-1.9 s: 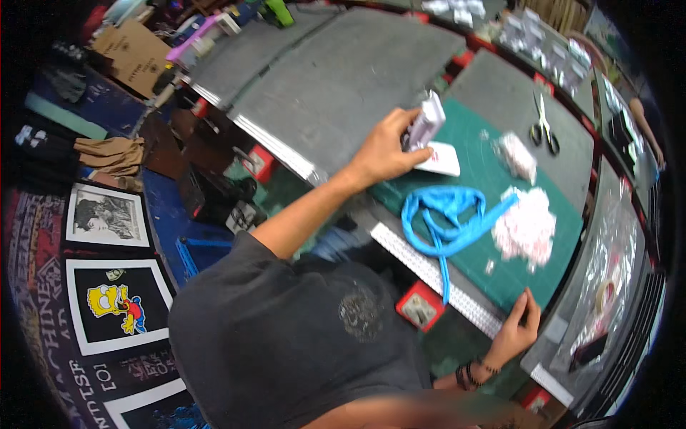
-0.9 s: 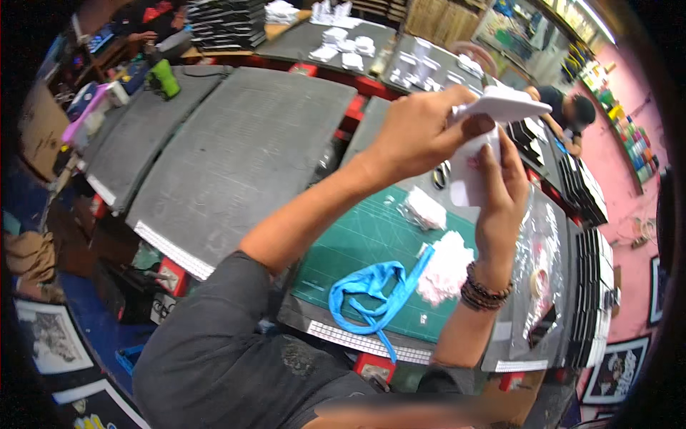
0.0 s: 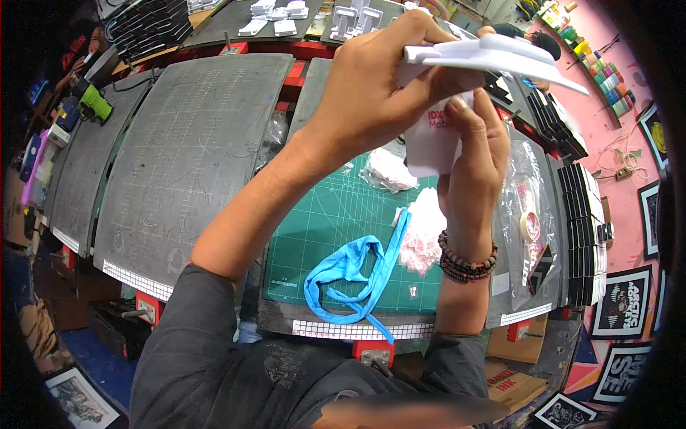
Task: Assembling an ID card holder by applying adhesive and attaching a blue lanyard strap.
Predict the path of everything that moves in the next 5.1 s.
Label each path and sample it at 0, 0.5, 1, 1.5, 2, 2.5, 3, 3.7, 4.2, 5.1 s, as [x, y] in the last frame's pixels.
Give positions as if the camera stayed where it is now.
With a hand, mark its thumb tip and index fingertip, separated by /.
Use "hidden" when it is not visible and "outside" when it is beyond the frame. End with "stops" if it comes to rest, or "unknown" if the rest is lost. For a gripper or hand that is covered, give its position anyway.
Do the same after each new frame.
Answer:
white folding stand with red logo: [450, 94] [465, 83] [464, 151] [373, 161] [346, 154] [347, 163] [344, 167] [352, 160] [354, 141] [333, 141]
left hand: [453, 81]/[451, 41] [447, 99]/[441, 84] [442, 148]/[430, 156] [367, 176]/[376, 165] [349, 188]/[337, 152] [334, 182]/[355, 166] [332, 187]/[352, 167] [344, 165]/[344, 165] [349, 160]/[346, 148] [335, 151]/[337, 142]
right hand: [460, 99]/[437, 71] [456, 89]/[454, 88] [502, 153]/[494, 128] [390, 122]/[402, 139] [384, 113]/[367, 123] [371, 130]/[357, 130] [367, 140]/[356, 135] [355, 151]/[361, 137] [357, 131]/[358, 120] [381, 228]/[403, 219]

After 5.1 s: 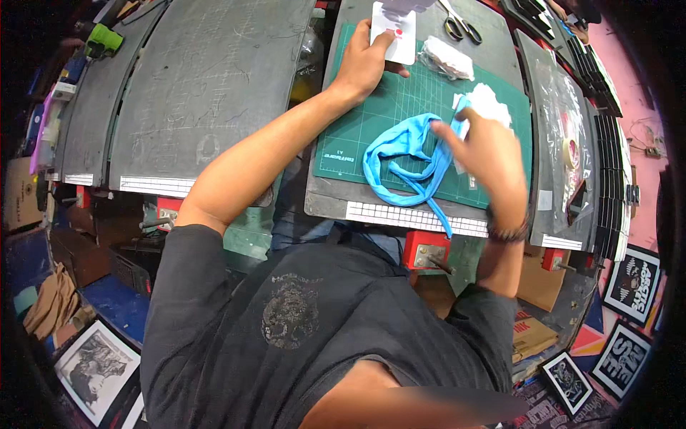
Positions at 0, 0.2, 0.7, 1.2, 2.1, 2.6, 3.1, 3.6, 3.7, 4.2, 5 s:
white folding stand with red logo: [396, 24] [405, 30] [400, 24] [396, 12] [391, 3] [394, 8] outside [409, 24] [410, 24] [401, 36] [398, 40]
blue fabric strap: [407, 158] [408, 156] [417, 140] [400, 139] stops
left hand: [399, 31]/[398, 27] [401, 34]/[399, 30] [398, 31]/[396, 25] [389, 22]/[389, 19] [364, 14]/[382, 12] [368, 14]/[390, 15] [376, 1]/[399, 2] [381, 27]/[399, 33] [376, 26]/[395, 34] [372, 35]/[388, 33] [373, 34]/[395, 37]
right hand: [445, 113]/[465, 110] [427, 154]/[439, 146] [443, 136]/[440, 118] [408, 110]/[431, 78] [419, 49]/[415, 32] [420, 62]/[426, 59] [433, 43]/[425, 35] [418, 46]/[427, 19] [417, 45]/[421, 23] [415, 53]/[423, 32] [413, 55]/[419, 27]

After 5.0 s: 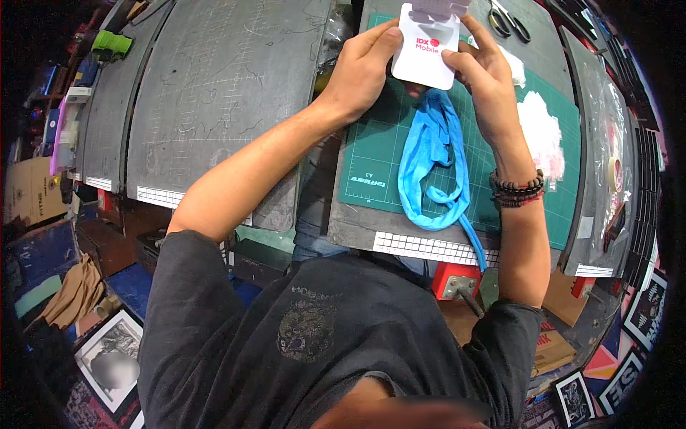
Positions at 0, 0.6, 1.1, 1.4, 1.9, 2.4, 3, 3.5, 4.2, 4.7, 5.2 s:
white folding stand with red logo: [429, 34] [422, 36] [422, 38] [419, 39] [420, 39] [420, 39] [417, 39] [421, 40] [448, 45] stops
left hand: [398, 29]/[424, 31] [402, 47]/[414, 35] [408, 51]/[417, 37] [404, 45]/[413, 40] [404, 45]/[415, 40] [424, 50]/[418, 40] [419, 44]/[420, 41] [395, 34]/[413, 42] [423, 52]/[435, 41] [428, 54]/[442, 39] [430, 56]/[444, 39]
right hand: [448, 54]/[453, 18] [438, 55]/[449, 12] [436, 58]/[444, 18] [431, 59]/[443, 16] [442, 53]/[445, 19] [445, 52]/[442, 21] [440, 53]/[442, 19] [443, 51]/[446, 21] stops

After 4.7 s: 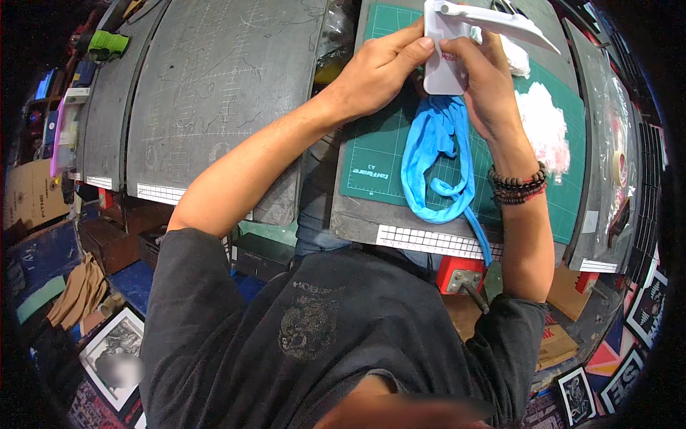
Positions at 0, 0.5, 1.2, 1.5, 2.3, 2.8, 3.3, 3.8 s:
white folding stand with red logo: [451, 33] [452, 34] [428, 12] [422, 11] [439, 29] stops
left hand: [431, 43]/[445, 28] [434, 45]/[447, 28] outside/[437, 29] outside/[439, 32] [410, 10]/[437, 47] [415, 18]/[433, 52] [408, 15]/[432, 50] [410, 16]/[436, 43]
right hand: [446, 43]/[449, 15] [451, 41]/[453, 12] [452, 25]/[481, 8] [500, 15]/[544, 3] [437, 42]/[436, 30] [437, 46]/[442, 36] [433, 48]/[439, 38] [431, 52]/[435, 39]

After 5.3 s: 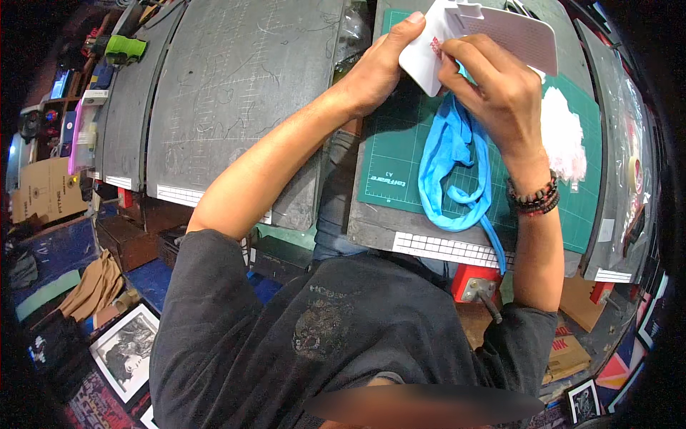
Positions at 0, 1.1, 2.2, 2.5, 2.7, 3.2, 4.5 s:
white folding stand with red logo: [448, 32] [446, 33] [439, 33] [440, 33] [438, 32] [435, 32] [432, 30]
left hand: [415, 14]/[450, 43] [411, 14]/[449, 41] [408, 11]/[448, 45] [409, 12]/[450, 45] [407, 9]/[450, 45] [406, 8]/[450, 39] [401, 7]/[445, 40]
right hand: [445, 60]/[448, 48] [447, 61]/[446, 47] [448, 50]/[436, 26] [447, 59]/[433, 35] [449, 58]/[435, 36] [452, 56]/[434, 33] [456, 46]/[443, 24]

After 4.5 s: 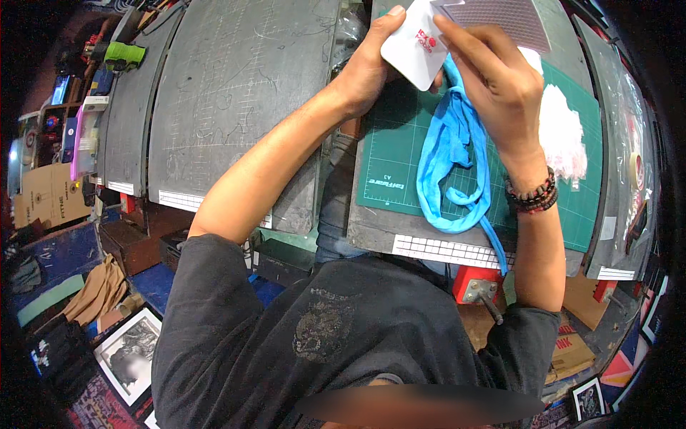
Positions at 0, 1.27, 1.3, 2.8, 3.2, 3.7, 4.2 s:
left hand: [395, 9]/[440, 41] [403, 16]/[441, 39] [402, 16]/[440, 39] [373, 10]/[422, 22] [371, 11]/[419, 24] [379, 14]/[421, 26] [372, 11]/[425, 22]
right hand: [450, 47]/[437, 25] [437, 49]/[441, 42] [437, 49]/[440, 43] [439, 63]/[417, 41] [436, 58]/[412, 31] [441, 61]/[430, 19] [421, 72]/[397, 33]

